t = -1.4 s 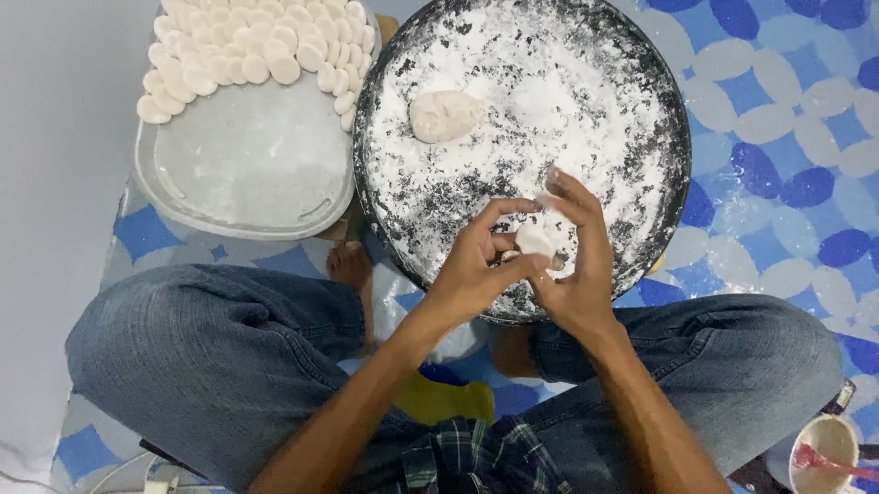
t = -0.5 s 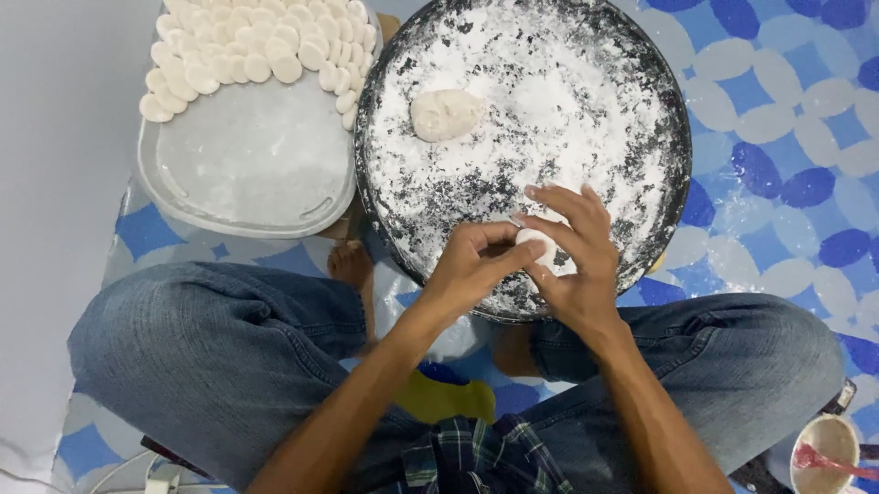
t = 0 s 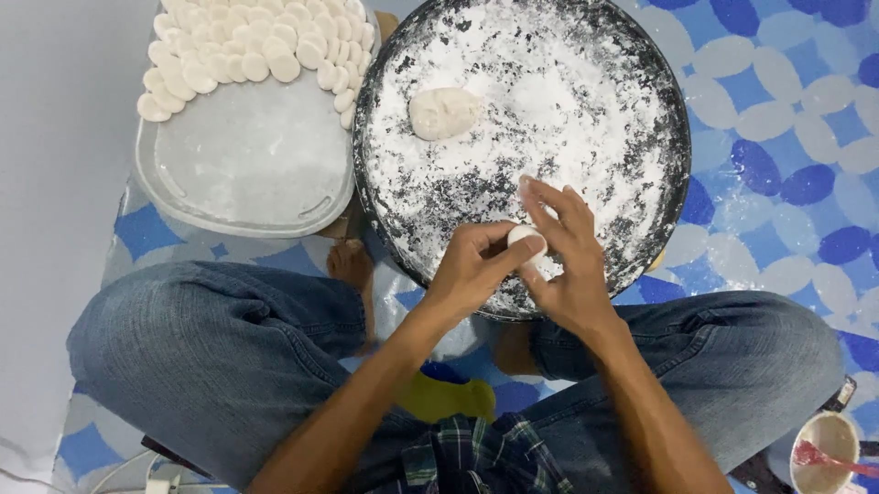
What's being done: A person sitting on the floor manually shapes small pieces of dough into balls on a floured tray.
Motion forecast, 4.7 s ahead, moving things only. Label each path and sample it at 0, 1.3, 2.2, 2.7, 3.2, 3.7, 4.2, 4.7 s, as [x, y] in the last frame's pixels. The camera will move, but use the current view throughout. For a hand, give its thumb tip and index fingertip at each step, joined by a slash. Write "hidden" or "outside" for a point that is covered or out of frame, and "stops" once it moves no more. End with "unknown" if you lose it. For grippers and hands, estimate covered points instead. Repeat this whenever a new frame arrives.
left hand: [537, 246]/[541, 259] [548, 264]/[543, 218] [541, 243]/[540, 225] [543, 253]/[542, 232] [548, 242]/[554, 253] [545, 232]/[556, 236] [538, 237]/[535, 200] [547, 256]/[537, 206]
right hand: [517, 252]/[516, 192] [521, 244]/[529, 227] [518, 250]/[515, 210] [520, 250]/[513, 222] [508, 257]/[528, 211] [516, 245]/[526, 218] [517, 238]/[546, 180] [520, 241]/[527, 229]

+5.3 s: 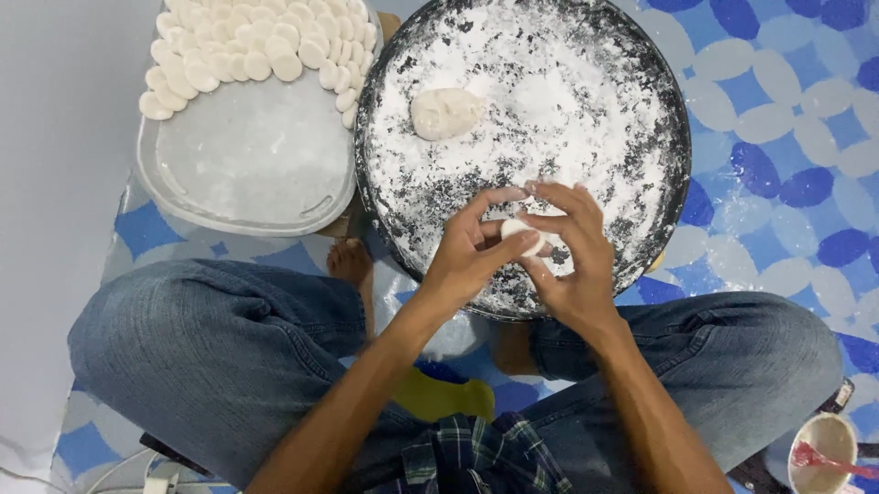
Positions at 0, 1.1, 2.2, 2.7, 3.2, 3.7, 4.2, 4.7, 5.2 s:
small white dough piece: [522, 236] [541, 249] [529, 246] [539, 266] [530, 271] [541, 276] [539, 260] [536, 268] [519, 240]
left hand: [537, 241]/[530, 196] [536, 236]/[528, 191] [544, 258]/[545, 260] [539, 267]/[544, 267] [544, 285]/[544, 265] [547, 273]/[554, 276] [531, 257]/[538, 263] [552, 277]/[552, 264] [537, 236]/[542, 237]
right hand: [517, 248]/[520, 218] [513, 248]/[521, 230] [504, 253]/[508, 213] [494, 264]/[497, 220] [486, 276]/[491, 214] [495, 267]/[506, 205] [498, 256]/[506, 206] [501, 261]/[515, 197] [505, 262]/[516, 205]

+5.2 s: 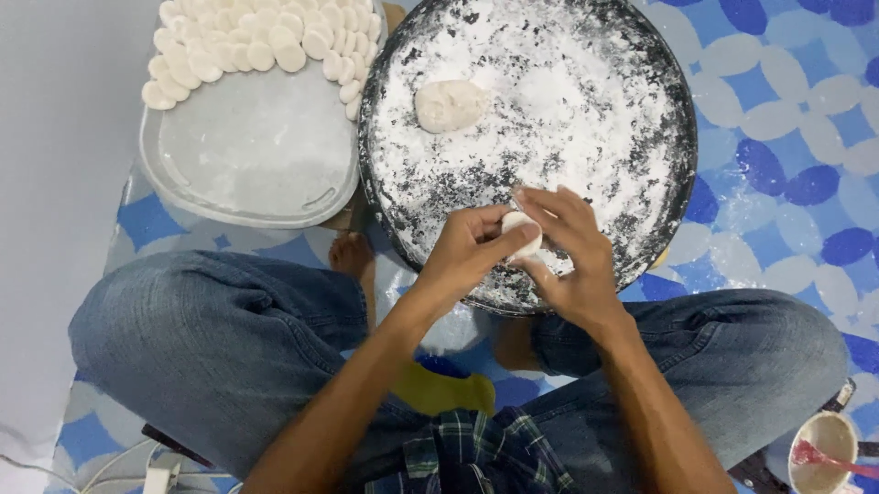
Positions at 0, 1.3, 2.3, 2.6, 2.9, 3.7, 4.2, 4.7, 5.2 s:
left hand: [539, 228]/[544, 230] [536, 219]/[542, 226] [540, 238]/[543, 221] [530, 222]/[538, 224] [533, 231]/[536, 243] [520, 219]/[532, 225] [528, 222]/[534, 241] [534, 222]/[543, 232] [542, 240]/[541, 235]
right hand: [506, 256]/[517, 198] [512, 243]/[524, 204] [516, 240]/[518, 211] [504, 249]/[514, 205] [507, 243]/[511, 201] [507, 239]/[513, 192] [511, 247]/[517, 201] [511, 243]/[524, 198] [515, 238]/[517, 198]

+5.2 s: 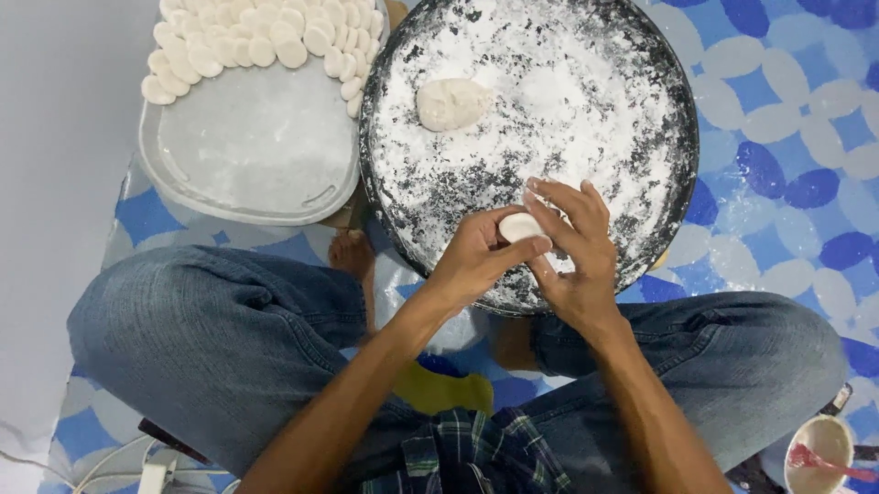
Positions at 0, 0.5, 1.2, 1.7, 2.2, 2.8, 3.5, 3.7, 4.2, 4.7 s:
small white dough piece: [522, 229] [532, 233] [543, 261] [544, 265] [551, 268] [547, 272] [562, 269] stops
left hand: [547, 241]/[546, 236] [551, 241]/[552, 247] [553, 251]/[554, 263] [558, 279]/[560, 275] [547, 265]/[552, 279] [555, 279]/[562, 267] [557, 291]/[560, 282] [554, 290]/[552, 288] [559, 279]/[543, 300] [544, 253]/[552, 275]
right hand: [519, 239]/[523, 198] [520, 242]/[528, 209] [496, 257]/[514, 186] [497, 261]/[511, 206] [497, 253]/[509, 209] [494, 267]/[504, 217] [507, 265]/[521, 217] [507, 267]/[521, 228] [508, 267]/[521, 232] [516, 251]/[518, 221]

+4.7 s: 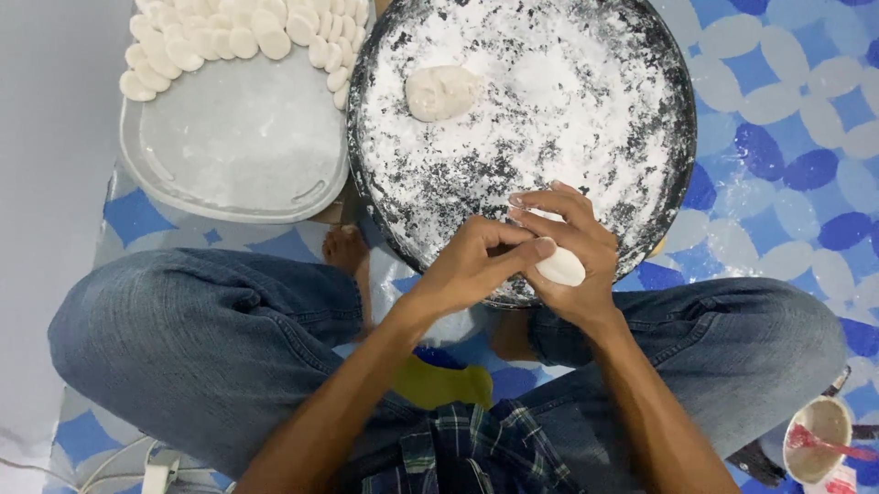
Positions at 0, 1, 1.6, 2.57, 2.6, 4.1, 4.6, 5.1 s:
small white dough piece: [559, 265] [551, 267] [551, 261] [548, 265] [548, 266] [521, 244] [521, 230] [524, 232]
left hand: [539, 245]/[547, 268] [545, 267]/[552, 255] [560, 261]/[548, 201] [558, 263]/[559, 247] [558, 263]/[558, 249] [530, 261]/[529, 239] [537, 239]/[537, 223] [544, 226]/[547, 250]
right hand: [510, 245]/[511, 214] [499, 256]/[501, 227] [495, 244]/[523, 250] [498, 247]/[510, 240] [498, 249]/[508, 242] [502, 276]/[498, 213] [509, 254]/[516, 202] [503, 249]/[516, 198]

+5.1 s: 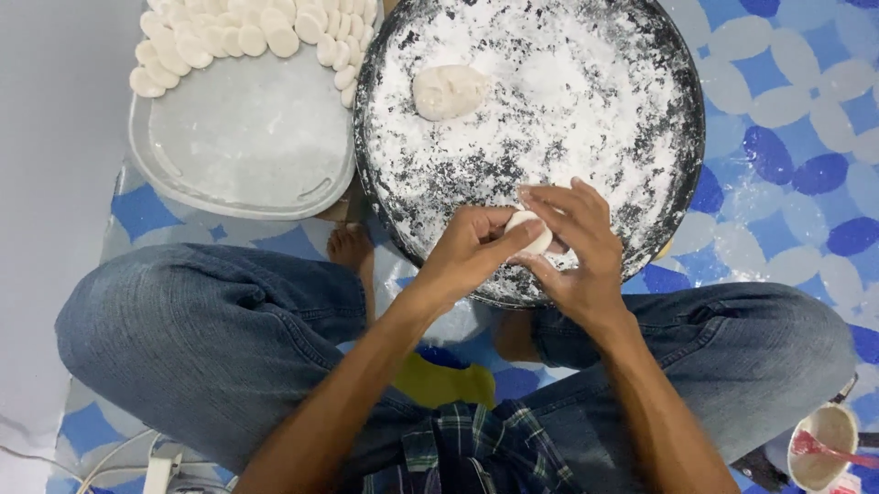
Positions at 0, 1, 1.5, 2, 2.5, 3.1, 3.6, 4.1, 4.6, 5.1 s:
small white dough piece: [529, 233] [524, 232] [523, 225] [524, 216] [521, 228] [524, 240] [526, 249] [523, 252] [513, 231] [516, 209]
left hand: [549, 227]/[552, 251] [554, 234]/[560, 235] [525, 209]/[534, 248] [529, 215]/[542, 189] [535, 240]/[550, 208] [542, 254]/[551, 222] [498, 200]/[502, 174] [498, 220]/[508, 197] [506, 229]/[501, 213] [517, 200]/[522, 200]
right hand: [508, 249]/[521, 199] [505, 254]/[518, 200] [507, 246]/[524, 187] [509, 249]/[528, 187] [511, 260]/[524, 195] [513, 254]/[517, 195] [537, 254]/[539, 216] [519, 262]/[534, 233] [515, 234]/[518, 221] [524, 222]/[527, 193]

